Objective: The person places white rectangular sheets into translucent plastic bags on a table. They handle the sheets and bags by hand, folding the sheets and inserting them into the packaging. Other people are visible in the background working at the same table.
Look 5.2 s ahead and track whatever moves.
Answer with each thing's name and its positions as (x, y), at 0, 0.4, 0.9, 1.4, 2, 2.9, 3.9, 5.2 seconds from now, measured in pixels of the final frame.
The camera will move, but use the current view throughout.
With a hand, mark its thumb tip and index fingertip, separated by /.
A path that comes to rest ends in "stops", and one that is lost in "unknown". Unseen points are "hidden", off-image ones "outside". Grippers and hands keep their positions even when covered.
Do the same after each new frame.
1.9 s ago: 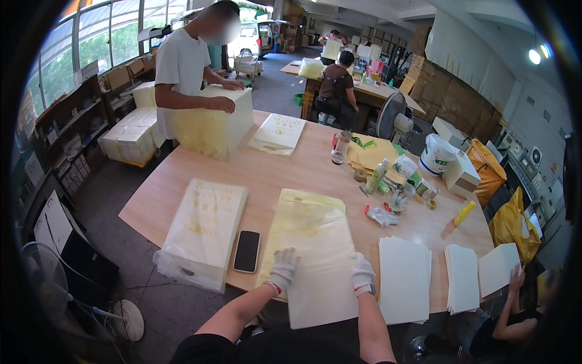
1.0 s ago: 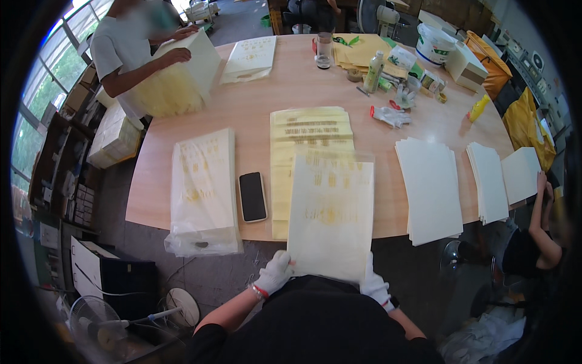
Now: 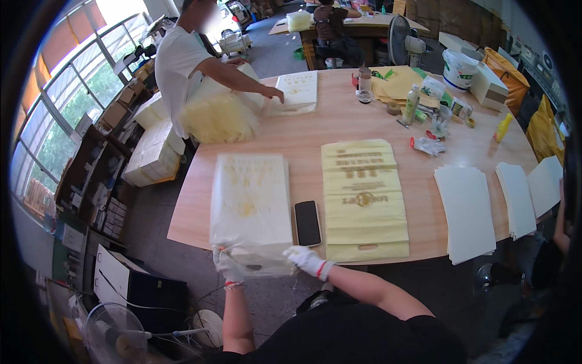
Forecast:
translucent printed plastic bag: (365, 197) (365, 197) (377, 197) (374, 199) (371, 198) (371, 198) (380, 195) (252, 211)
white rectangular sheet: (467, 213) (467, 213) (467, 213) (467, 213) (469, 212) (435, 244) (380, 240) (252, 201)
left hand: (228, 250)/(228, 250) (289, 285)/(289, 284) (369, 242)/(366, 241) (370, 195)/(371, 188) (384, 222)/(388, 205) (402, 290)/(415, 261) (353, 228)/(351, 219) (224, 249)/(227, 249)
right hand: (292, 253)/(290, 252) (337, 279)/(334, 276) (387, 267)/(381, 267) (374, 227)/(385, 214) (447, 266)/(464, 244) (419, 266)/(421, 259) (416, 237)/(423, 217) (291, 255)/(288, 257)

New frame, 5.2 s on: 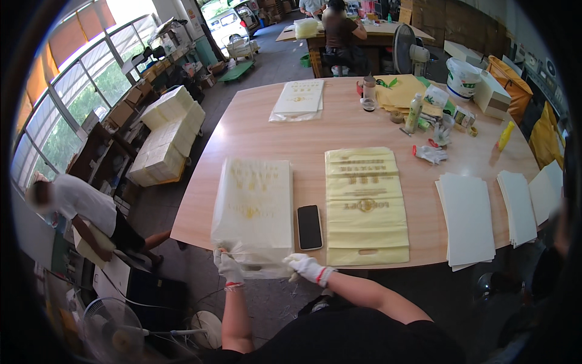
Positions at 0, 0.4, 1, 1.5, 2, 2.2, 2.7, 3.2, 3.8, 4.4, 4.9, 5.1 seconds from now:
translucent printed plastic bag: (366, 205) (366, 205) (368, 205) (374, 203) (376, 204) (376, 204) (376, 204) (372, 198) (381, 199) (378, 251) (370, 234) (292, 207)
white rectangular sheet: (467, 219) (467, 219) (467, 219) (467, 219) (468, 221) (469, 220) (430, 266) (386, 239) (378, 241) (378, 254) (371, 228) (293, 196)
left hand: (226, 252)/(229, 252) (287, 293)/(287, 294) (371, 246)/(367, 247) (381, 197)/(382, 185) (381, 223)/(386, 205) (412, 262)/(419, 256) (404, 289)/(409, 268) (397, 221)/(394, 205) (347, 222)/(346, 215) (341, 292)/(343, 289) (330, 280)/(330, 281) (247, 266)/(253, 268)
right hand: (291, 259)/(288, 261) (339, 280)/(336, 280) (379, 251)/(375, 254) (369, 228)/(372, 222) (445, 264)/(461, 244) (456, 254)/(458, 252) (434, 279)/(428, 274) (406, 278)/(410, 271) (413, 236)/(420, 217) (407, 292)/(414, 270) (392, 274)/(388, 269) (330, 257)/(327, 249)

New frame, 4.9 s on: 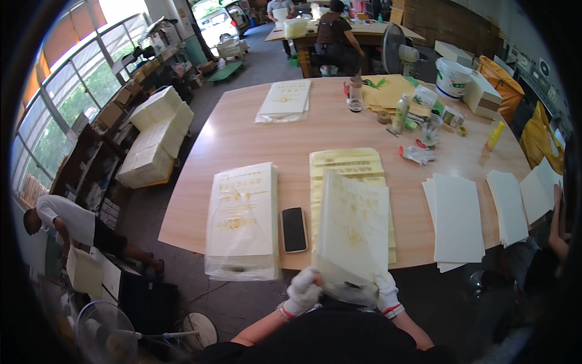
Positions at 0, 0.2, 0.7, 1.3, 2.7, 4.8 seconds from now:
translucent printed plastic bag: (353, 237) (273, 210) (244, 219) stops
white rectangular sheet: (354, 230) (274, 199) (245, 210) stops
translucent printed plastic bag: (346, 173) (346, 173) (346, 173) (354, 205) (356, 207) (370, 237)
white rectangular sheet: (457, 217) (457, 217) (457, 217) (457, 217) (436, 243) (370, 227)
left hand: (312, 284)/(313, 285) (230, 270)/(235, 272) (265, 260)/(260, 253) (355, 246)/(351, 247) (410, 263)/(413, 263) (326, 281)/(325, 279)
right hand: (377, 275)/(373, 270) (313, 260)/(310, 252) (314, 277)/(311, 274) (363, 258)/(357, 258) (417, 276)/(419, 271) (400, 298)/(406, 280)

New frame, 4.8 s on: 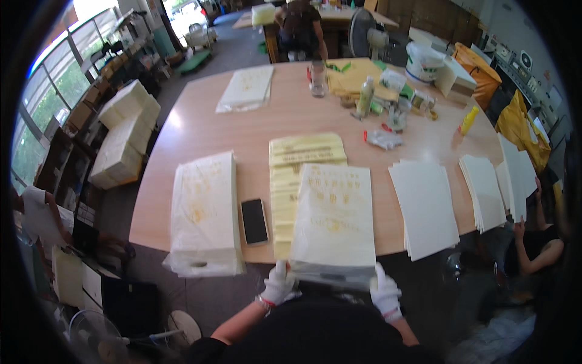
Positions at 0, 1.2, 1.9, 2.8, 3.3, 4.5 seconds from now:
translucent printed plastic bag: (334, 226) (205, 215) stops
white rectangular sheet: (334, 216) (206, 207) stops
translucent printed plastic bag: (293, 177) (293, 177) (308, 192) (320, 196) (320, 196) (323, 184)
white rectangular sheet: (427, 207) (427, 207) (427, 207) (426, 205) (391, 254) (332, 235)
left hand: (291, 273)/(290, 271) (300, 261)/(297, 256) (301, 188)/(301, 191) (343, 257)/(352, 249) (362, 269)/(368, 260) (299, 221)/(297, 214)
right hand: (371, 287)/(375, 269) (328, 270)/(326, 267) (338, 235)/(349, 227) (412, 253)/(424, 235) (409, 268)/(402, 265) (368, 227)/(374, 209)

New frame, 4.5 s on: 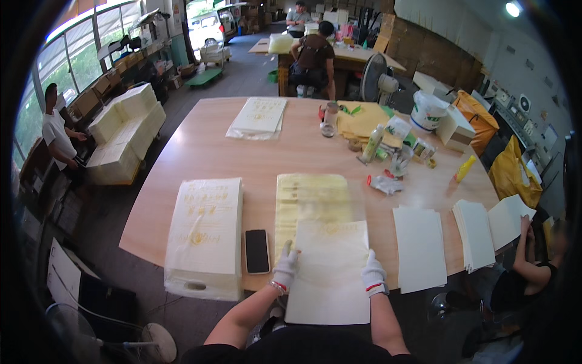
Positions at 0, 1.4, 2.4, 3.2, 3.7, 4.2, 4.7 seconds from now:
translucent printed plastic bag: (327, 223) (205, 234) stops
white rectangular sheet: (330, 271) (207, 225) stops
translucent printed plastic bag: (296, 205) (296, 205) (315, 232) (321, 234) (321, 234) (321, 234) (320, 229)
white rectangular sheet: (420, 248) (420, 248) (420, 248) (420, 248) (422, 250) (382, 280) (335, 269)
left hand: (301, 255)/(300, 248) (169, 268)/(167, 267) (319, 270)/(316, 271) (326, 241)/(328, 220) (378, 294)/(380, 296) (356, 321)/(361, 299) (343, 244)/(343, 238)
right hand: (365, 266)/(372, 250) (230, 284)/(227, 283) (321, 270)/(322, 270) (379, 292)/(390, 280) (403, 282)/(406, 285) (365, 298)/(365, 294) (352, 303)/(354, 293)

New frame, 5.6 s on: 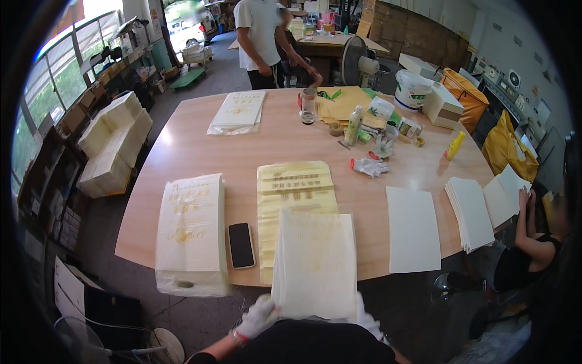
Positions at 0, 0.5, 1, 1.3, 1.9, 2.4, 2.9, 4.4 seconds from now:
translucent printed plastic bag: (316, 264) (319, 251) (186, 232) (190, 235) stops
white rectangular sheet: (316, 267) (319, 246) (184, 223) (189, 227) (192, 223) stops
translucent printed plastic bag: (295, 200) (295, 200) (295, 200) (295, 200) (299, 220) (298, 217) (302, 220) (304, 222)
white rectangular sheet: (414, 229) (414, 229) (414, 229) (414, 229) (414, 229) (414, 229) (414, 229) (377, 262)
left hand: (281, 309)/(280, 300) (288, 300)/(290, 298) (163, 268)/(164, 266) (177, 272)/(171, 265) (307, 265)/(303, 265) (291, 208)/(294, 215) (298, 216)/(298, 214) (355, 304)/(357, 276)
right hand: (351, 305)/(359, 284) (367, 288)/(365, 290) (224, 271)/(222, 272) (246, 285)/(244, 287) (320, 291)/(316, 290) (324, 250)/(340, 244) (322, 250)/(332, 242) (368, 285)/(366, 281)

